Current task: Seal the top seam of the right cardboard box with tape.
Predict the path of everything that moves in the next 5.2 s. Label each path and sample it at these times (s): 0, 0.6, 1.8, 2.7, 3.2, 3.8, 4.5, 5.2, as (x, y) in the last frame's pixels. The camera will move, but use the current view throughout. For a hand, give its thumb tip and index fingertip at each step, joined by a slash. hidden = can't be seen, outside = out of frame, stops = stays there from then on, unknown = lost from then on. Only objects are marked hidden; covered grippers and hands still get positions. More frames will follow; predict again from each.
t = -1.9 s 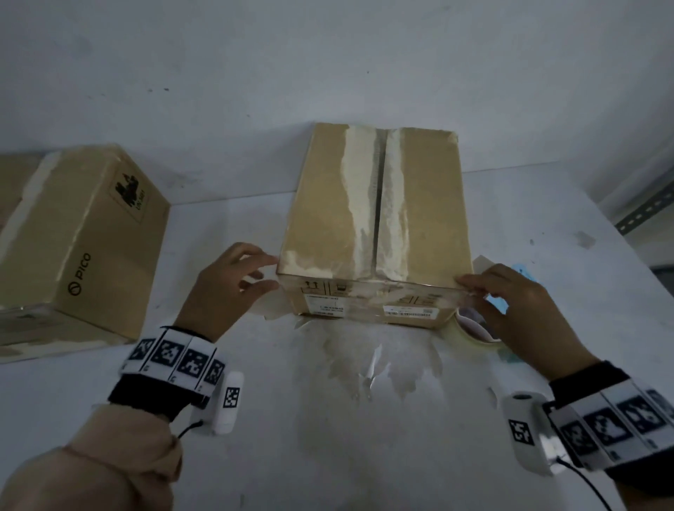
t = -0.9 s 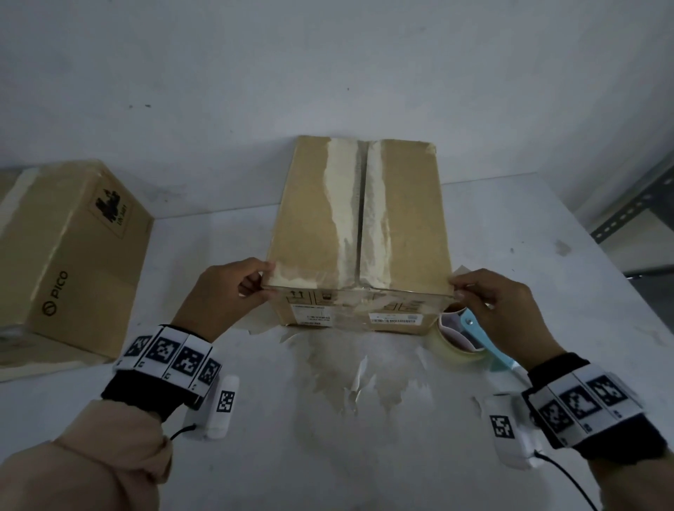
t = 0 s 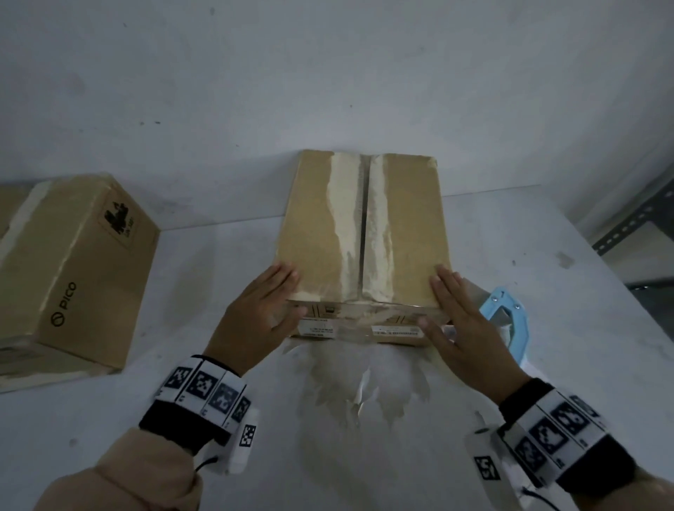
cardboard box with torn top seam: (363, 238) (363, 238) (357, 251) (371, 335) (381, 307) stops
blue tape dispenser with clear tape roll: (497, 325) (497, 325) (492, 166) (580, 284) hidden outside outside (258, 49)
left hand: (306, 298)/(297, 274) (326, 303)/(312, 276) (307, 221)/(286, 198) (313, 368)/(283, 301) (308, 164)/(326, 186) (306, 184)/(319, 189) (293, 200)/(299, 195) (266, 205)/(263, 213)
right hand: (421, 318)/(430, 277) (419, 325)/(422, 292) (450, 221)/(475, 202) (524, 293)/(505, 266) (464, 162)/(409, 168) (409, 159)/(378, 177) (374, 172)/(357, 170) (386, 165)/(368, 157)

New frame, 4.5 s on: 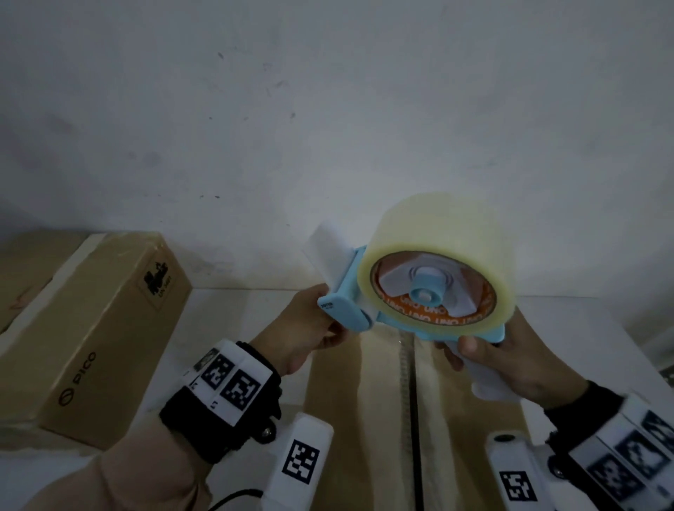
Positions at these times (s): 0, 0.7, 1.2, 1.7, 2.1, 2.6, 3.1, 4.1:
cardboard box with torn top seam: (415, 432) (415, 432) (415, 432) (415, 432) (415, 432) (415, 425) (364, 452) (341, 483)
blue tape dispenser with clear tape roll: (430, 290) (416, 280) (398, 286) (395, 287) (398, 288) (399, 291) (403, 299) (610, 404)
left hand: (342, 306)/(351, 306) (308, 296)/(305, 307) (310, 304)/(305, 309) (312, 311)/(308, 316) (318, 333)/(325, 377) (341, 337)/(337, 335) (350, 342)/(346, 315) (335, 342)/(336, 305)
right hand: (460, 333)/(429, 308) (466, 311)/(439, 287) (440, 309)/(411, 280) (441, 309)/(410, 281) (430, 311)/(404, 283) (431, 315)/(403, 288) (414, 340)/(420, 319) (638, 457)/(633, 443)

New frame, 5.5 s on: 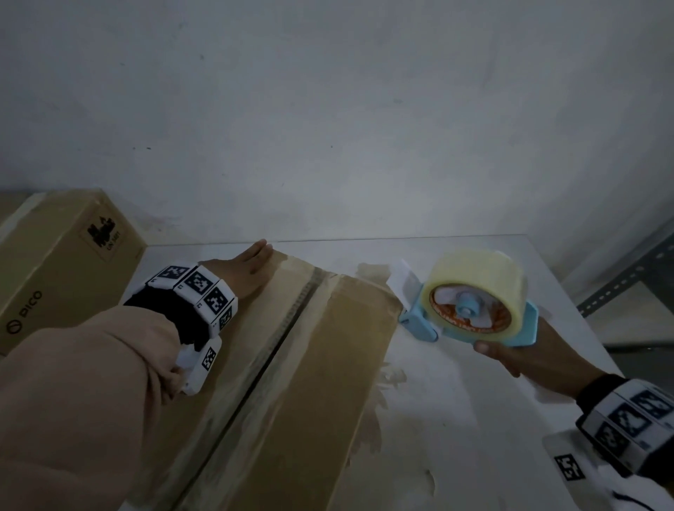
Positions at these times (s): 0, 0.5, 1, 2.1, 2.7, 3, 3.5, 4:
cardboard box with torn top seam: (258, 385) (258, 385) (258, 385) (256, 375) (259, 361) stops
blue tape dispenser with clear tape roll: (470, 308) (471, 306) (478, 344) (445, 319) stops
left hand: (262, 270)/(264, 243) (264, 265)/(266, 241) (259, 273)/(260, 251) (273, 273)/(285, 236) (311, 279)/(319, 260) (315, 267)/(308, 274) (267, 252)/(250, 269) (262, 255)/(272, 246)
right hand: (472, 345)/(489, 341) (461, 341)/(482, 347) (473, 389)/(504, 365) (359, 307)/(400, 276) (331, 289)/(337, 268) (332, 288)/(346, 276) (367, 295)/(389, 313) (370, 286)/(366, 273)

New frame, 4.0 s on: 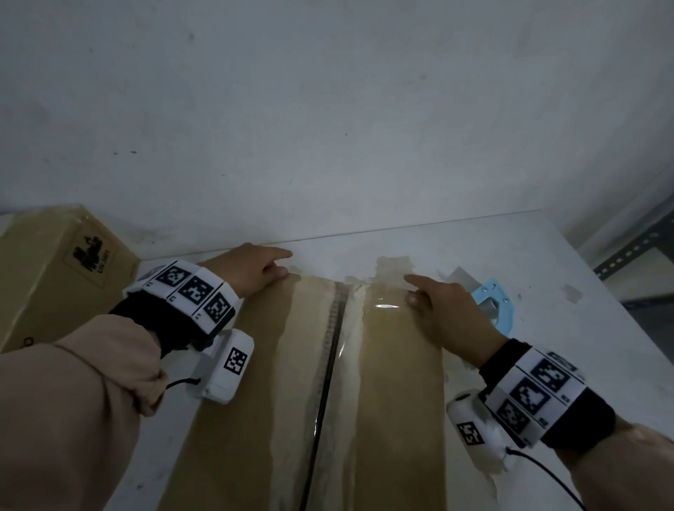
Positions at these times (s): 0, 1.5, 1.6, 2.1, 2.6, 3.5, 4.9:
cardboard box with torn top seam: (321, 398) (321, 398) (321, 398) (337, 433) (314, 404) (305, 412) (134, 333)
left hand: (287, 267)/(292, 255) (329, 332)/(333, 293) (336, 357)/(343, 311) (327, 348)/(330, 297) (310, 455)/(285, 349) (284, 421)/(285, 376) (156, 358)/(130, 317)
right hand: (413, 292)/(403, 275) (352, 337)/(346, 316) (354, 334)/(354, 325) (386, 349)/(363, 296) (361, 290)/(369, 253) (320, 437)/(321, 405) (227, 311)/(250, 269)

